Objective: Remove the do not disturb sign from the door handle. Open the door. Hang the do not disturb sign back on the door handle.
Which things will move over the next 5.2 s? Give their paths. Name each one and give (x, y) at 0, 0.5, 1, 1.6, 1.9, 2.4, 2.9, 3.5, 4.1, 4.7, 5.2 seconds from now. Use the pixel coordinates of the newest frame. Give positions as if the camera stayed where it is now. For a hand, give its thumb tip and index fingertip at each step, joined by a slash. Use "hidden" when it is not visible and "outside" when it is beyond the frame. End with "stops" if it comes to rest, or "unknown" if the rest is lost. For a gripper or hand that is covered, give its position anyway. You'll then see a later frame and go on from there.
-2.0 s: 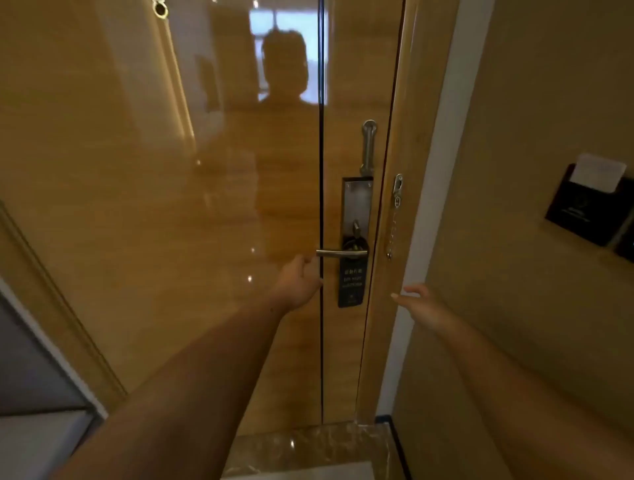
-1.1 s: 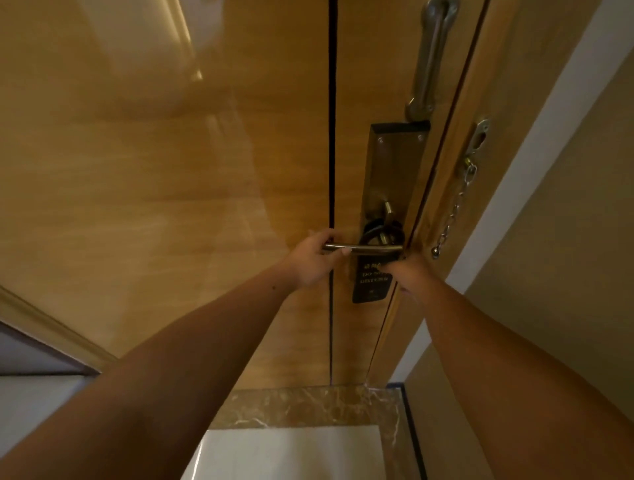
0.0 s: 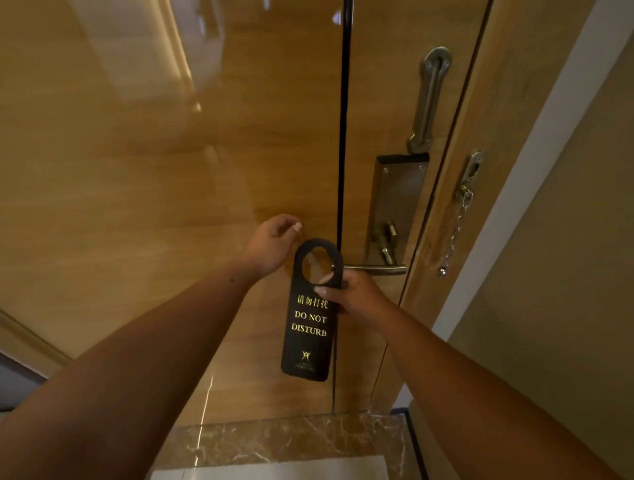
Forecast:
dark do not disturb sign: (311, 314) (432, 318) (433, 315) (430, 318) (443, 322) (468, 353) outside hidden hidden hidden hidden
glossy wooden door with lever handles: (213, 208) (247, 199) (257, 207) (258, 205) (262, 198) (243, 231) (175, 300) outside outside hidden hidden
left hand: (298, 224)/(301, 224) (401, 276)/(394, 272) (400, 250)/(393, 274) (395, 255)/(392, 280) (399, 257)/(397, 273) (405, 323)/(399, 343) (422, 459)/(378, 478) outside unknown
right hand: (315, 289)/(316, 283) (434, 287)/(431, 282) (431, 288)/(430, 282) (424, 292)/(425, 286) (434, 291)/(438, 292) (466, 321)/(469, 320) (522, 458)/(512, 451) unknown

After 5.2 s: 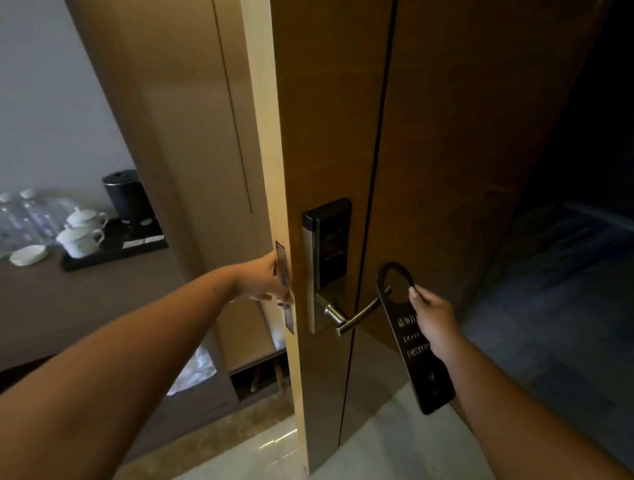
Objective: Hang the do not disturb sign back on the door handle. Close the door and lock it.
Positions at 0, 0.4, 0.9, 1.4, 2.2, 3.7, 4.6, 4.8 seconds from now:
dark do not disturb sign: (415, 341) (403, 315) (343, 324) (319, 305) (287, 308) hidden hidden hidden
glossy wooden door with lever handles: (416, 208) (404, 200) (386, 201) (377, 191) (373, 193) outside outside outside
left hand: (292, 303)/(298, 264) (297, 245)/(270, 221) (296, 235)/(262, 215) (292, 238)/(264, 218) (289, 239)/(261, 219) outside outside outside
right hand: (411, 288)/(406, 284) (387, 276)/(377, 279) (325, 295)/(321, 302) (319, 296)/(325, 305) (311, 218)/(328, 207) outside outside outside

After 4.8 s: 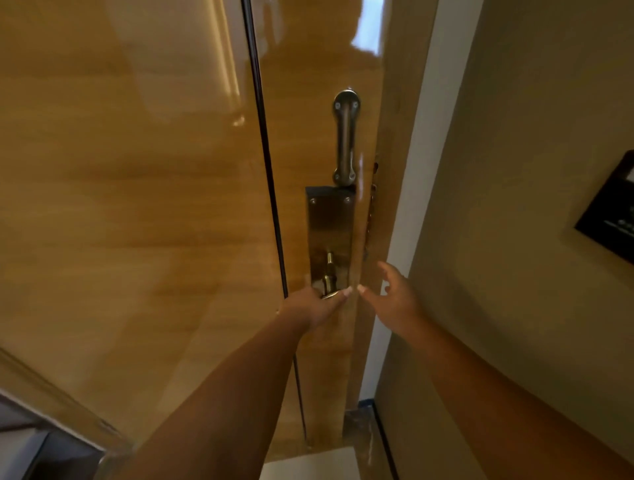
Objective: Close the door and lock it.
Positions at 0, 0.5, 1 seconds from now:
glossy wooden door with lever handles: (183, 223) (200, 225) (214, 213)
left hand: (353, 287)/(321, 305) (344, 260)/(335, 272) (340, 243)/(326, 272)
right hand: (358, 284)/(378, 258) (358, 281)/(366, 265) (368, 277)/(373, 264)

